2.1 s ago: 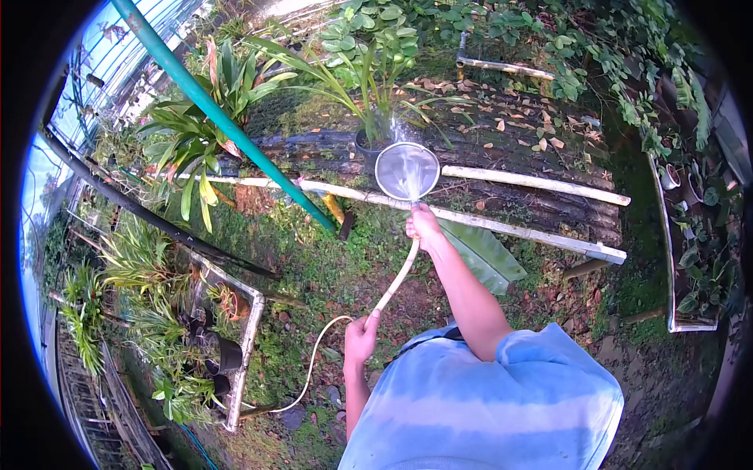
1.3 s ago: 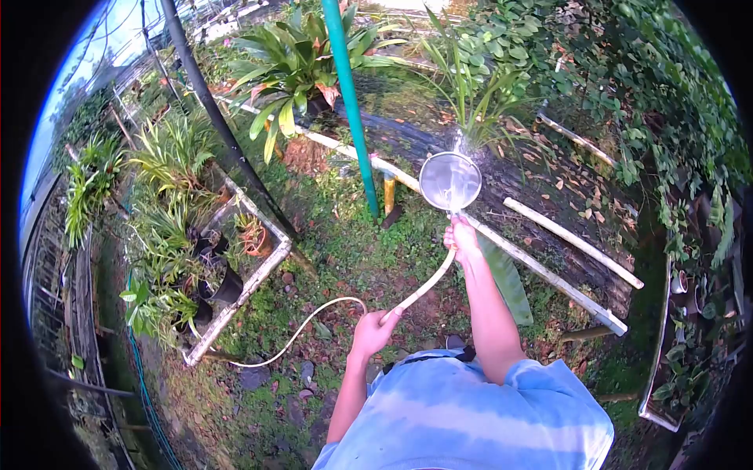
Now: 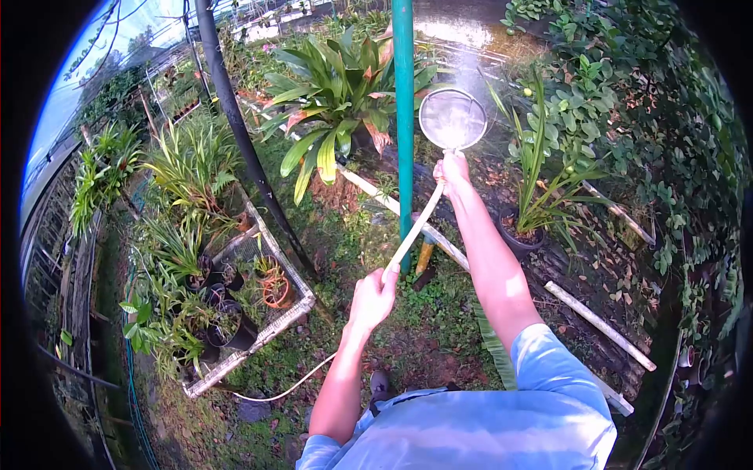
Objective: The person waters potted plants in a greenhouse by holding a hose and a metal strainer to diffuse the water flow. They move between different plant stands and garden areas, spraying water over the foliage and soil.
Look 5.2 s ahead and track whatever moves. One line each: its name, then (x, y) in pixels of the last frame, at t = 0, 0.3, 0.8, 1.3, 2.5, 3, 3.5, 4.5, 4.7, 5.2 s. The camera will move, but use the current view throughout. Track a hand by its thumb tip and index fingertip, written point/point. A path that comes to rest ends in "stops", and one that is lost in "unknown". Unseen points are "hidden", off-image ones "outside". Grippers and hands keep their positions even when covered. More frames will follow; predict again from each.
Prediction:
round metal mesh strainer: (453, 120) (439, 122) (427, 110) (454, 124) (468, 124) (467, 123) (461, 161) (433, 240) (430, 251) (381, 254)
cream garden hose: (411, 239) (396, 227) (380, 202) (411, 209) (436, 217) (420, 236) (421, 294) (392, 372) (375, 380) (347, 392)
left hand: (396, 268)/(387, 288) (373, 255)/(365, 278) (352, 221)/(347, 242) (390, 219)/(380, 240) (413, 232)/(400, 251) (389, 256)/(377, 274) (389, 319)/(373, 334) (362, 402)/(350, 414) (345, 410)/(335, 421) (315, 421)/(309, 429)
right hand: (447, 152)/(445, 151) (434, 149)/(432, 150) (424, 138)/(421, 136) (449, 152)/(448, 148) (465, 154)/(464, 157) (462, 163)/(461, 165) (460, 207)/(459, 208) (433, 284)/(430, 285) (424, 292)/(421, 291) (384, 301)/(383, 301)

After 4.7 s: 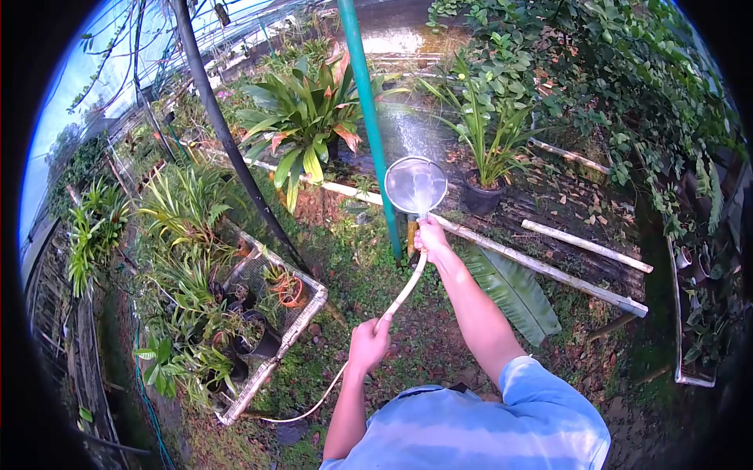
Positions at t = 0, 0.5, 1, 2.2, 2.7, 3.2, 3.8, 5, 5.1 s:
round metal mesh strainer: (415, 187) (382, 195) (374, 210) (333, 237) (437, 244) (507, 255) (589, 276) (606, 270) (622, 270)
cream garden hose: (405, 293) (385, 309) (374, 318) (349, 344) (398, 352) (455, 354) (523, 363) (546, 344) (564, 339)
left hand: (390, 316)/(383, 338) (366, 337)/(361, 357) (352, 350)/(348, 369) (328, 370)/(324, 385) (369, 372)/(356, 385) (427, 372)/(408, 384) (505, 375)/(483, 385) (526, 352)/(507, 364) (548, 350)/(525, 362)
right hand: (420, 219)/(418, 220) (393, 230)/(392, 232) (384, 243)/(384, 245) (352, 269)/(353, 269) (434, 281)/(435, 282) (500, 288)/(496, 290) (573, 309)/(570, 309) (594, 297)/(592, 299) (609, 294)/(606, 295)

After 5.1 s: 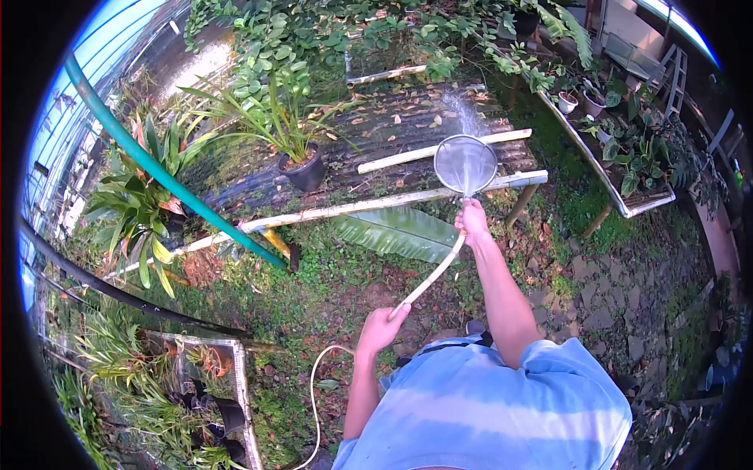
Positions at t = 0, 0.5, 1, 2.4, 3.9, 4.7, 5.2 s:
round metal mesh strainer: (465, 164) (527, 130) (502, 133) (547, 149) (576, 133) (604, 122) (607, 117)
cream garden hose: (428, 281) (509, 224) (507, 229) (510, 248) (506, 198) (563, 186) (614, 190)
left hand: (408, 307)/(394, 329) (499, 246)/(489, 271) (497, 250)/(488, 271) (486, 275)/(476, 289) (482, 254)/(480, 277) (546, 228)/(545, 246) (611, 208)/(603, 219)
right hand: (464, 198)/(462, 201) (525, 158)/(523, 161) (510, 163)/(508, 166) (545, 180)/(544, 183) (575, 150)/(576, 151) (607, 140)/(607, 141) (612, 140)/(611, 142)

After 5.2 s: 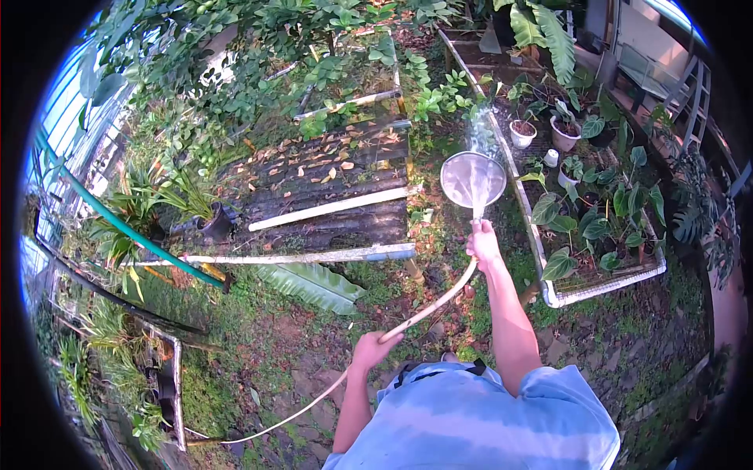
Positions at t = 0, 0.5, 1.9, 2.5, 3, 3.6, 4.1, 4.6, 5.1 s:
round metal mesh strainer: (473, 181) (488, 208) (555, 213) (546, 208) (449, 158) (458, 195) (503, 187) (557, 167) (475, 209)
cream garden hose: (428, 310) (447, 323) (491, 309) (483, 309) (457, 305) (420, 367) (452, 343) (482, 323) (422, 355)
left hand: (399, 337)/(389, 346) (429, 337)/(413, 352) (474, 324)/(453, 341) (468, 323)/(449, 341) (442, 329)/(429, 348) (390, 399)/(387, 408) (427, 389)/(433, 405) (460, 368)/(457, 384) (385, 398)/(391, 414)
right hand: (475, 221)/(473, 225) (488, 246)/(486, 250) (541, 246)/(539, 249) (532, 243)/(530, 245) (467, 207)/(464, 211) (470, 227)/(470, 230) (502, 206)/(505, 211) (554, 191)/(557, 196) (481, 223)/(485, 225)

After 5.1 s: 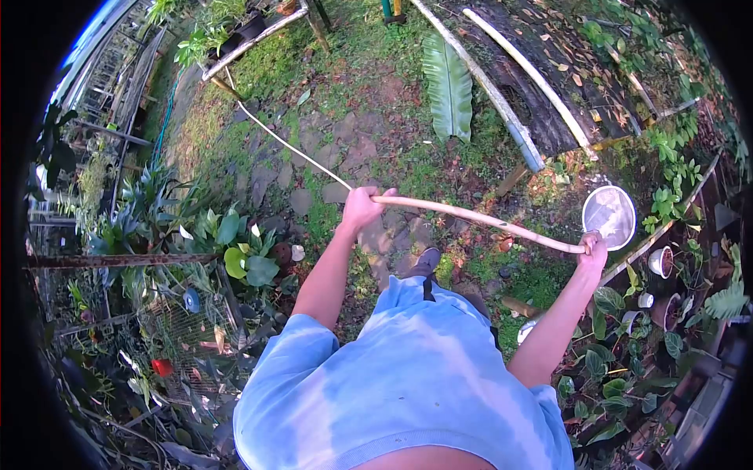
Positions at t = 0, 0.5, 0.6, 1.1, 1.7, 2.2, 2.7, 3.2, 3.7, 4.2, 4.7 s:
round metal mesh strainer: (608, 219) (612, 238) (614, 245) (627, 268) (644, 326) (617, 349) (616, 375) (607, 346) (592, 375) (603, 406) (614, 395)
cream garden hose: (453, 210) (484, 265) (494, 278) (529, 323) (546, 357) (534, 365) (530, 375) (515, 369) (517, 370) (544, 415) (546, 426)
left hand: (391, 191)/(375, 206) (404, 247)/(405, 260) (432, 268)/(429, 278) (489, 344)/(485, 342) (512, 355)/(494, 357) (514, 361)/(490, 363) (509, 369)/(487, 366) (496, 366)/(474, 362) (503, 373)/(481, 365) (540, 426)/(524, 417) (541, 442)/(522, 437)
right hand: (596, 230)/(596, 234) (605, 259)/(603, 257) (607, 263)/(604, 259) (620, 286)/(618, 280) (616, 337)/(614, 335) (595, 358)/(592, 354) (591, 377)/(588, 375) (584, 358)/(581, 356) (573, 375)/(570, 374) (586, 410)/(585, 410) (594, 404)/(593, 400)

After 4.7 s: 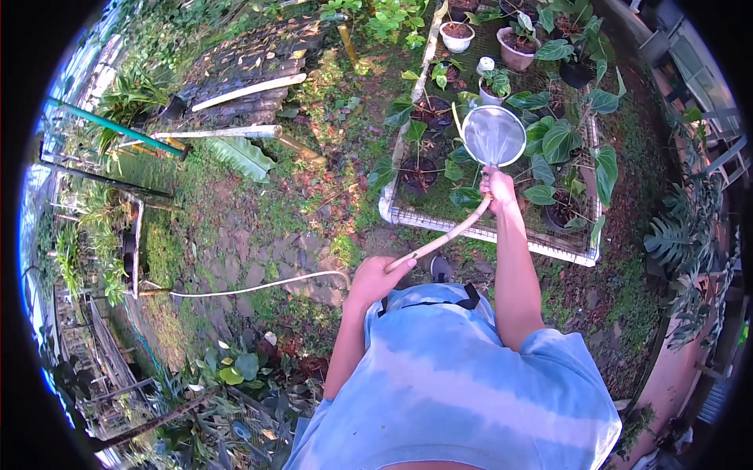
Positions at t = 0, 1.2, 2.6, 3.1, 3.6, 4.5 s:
round metal mesh strainer: (493, 136) (573, 184) (528, 128) (499, 125) (552, 128) (546, 108)
cream garden hose: (433, 246) (489, 265) (484, 261) (469, 259) (495, 252) (495, 244)
left hand: (413, 264)/(393, 281) (464, 288)/(440, 299) (462, 289)/(444, 304) (447, 293)/(433, 302) (468, 283)/(449, 295) (469, 281)/(450, 294)
right hand: (488, 170)/(484, 169) (552, 209)/(549, 207) (528, 168)/(522, 167) (503, 165)/(500, 164) (546, 166)/(539, 165) (541, 149)/(535, 150)

